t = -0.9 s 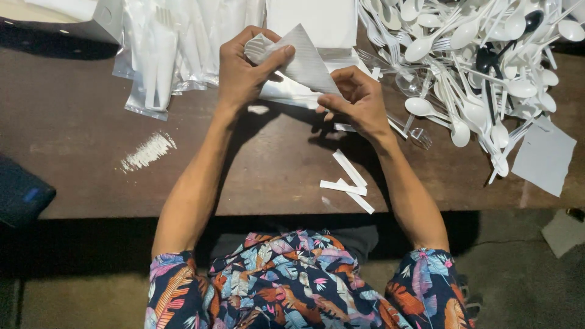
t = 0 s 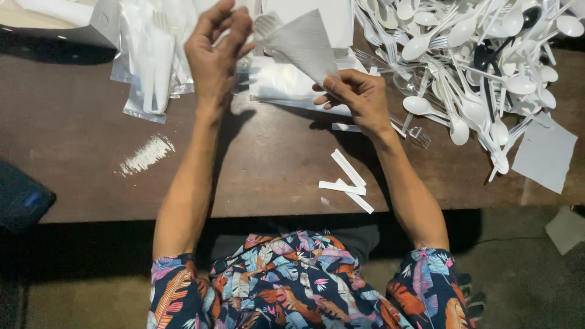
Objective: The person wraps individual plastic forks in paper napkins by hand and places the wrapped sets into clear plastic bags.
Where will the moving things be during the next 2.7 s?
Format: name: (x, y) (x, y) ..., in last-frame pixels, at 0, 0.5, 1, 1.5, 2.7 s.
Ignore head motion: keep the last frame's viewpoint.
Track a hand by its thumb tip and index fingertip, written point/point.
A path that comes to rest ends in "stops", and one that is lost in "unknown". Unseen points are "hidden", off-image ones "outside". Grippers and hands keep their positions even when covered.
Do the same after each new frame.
plastic fork and spoon in white paper napkin: (302, 48) (300, 52) (321, 80) (350, 75) (328, 66)
left hand: (242, 18)/(233, 4) (306, 63)/(302, 65) (324, 94)/(314, 93) (336, 123)/(332, 115) (321, 81)/(317, 80)
right hand: (327, 81)/(322, 82) (319, 86)/(317, 82) (323, 81)/(326, 75) (343, 63)/(347, 63) (367, 61)/(382, 46)

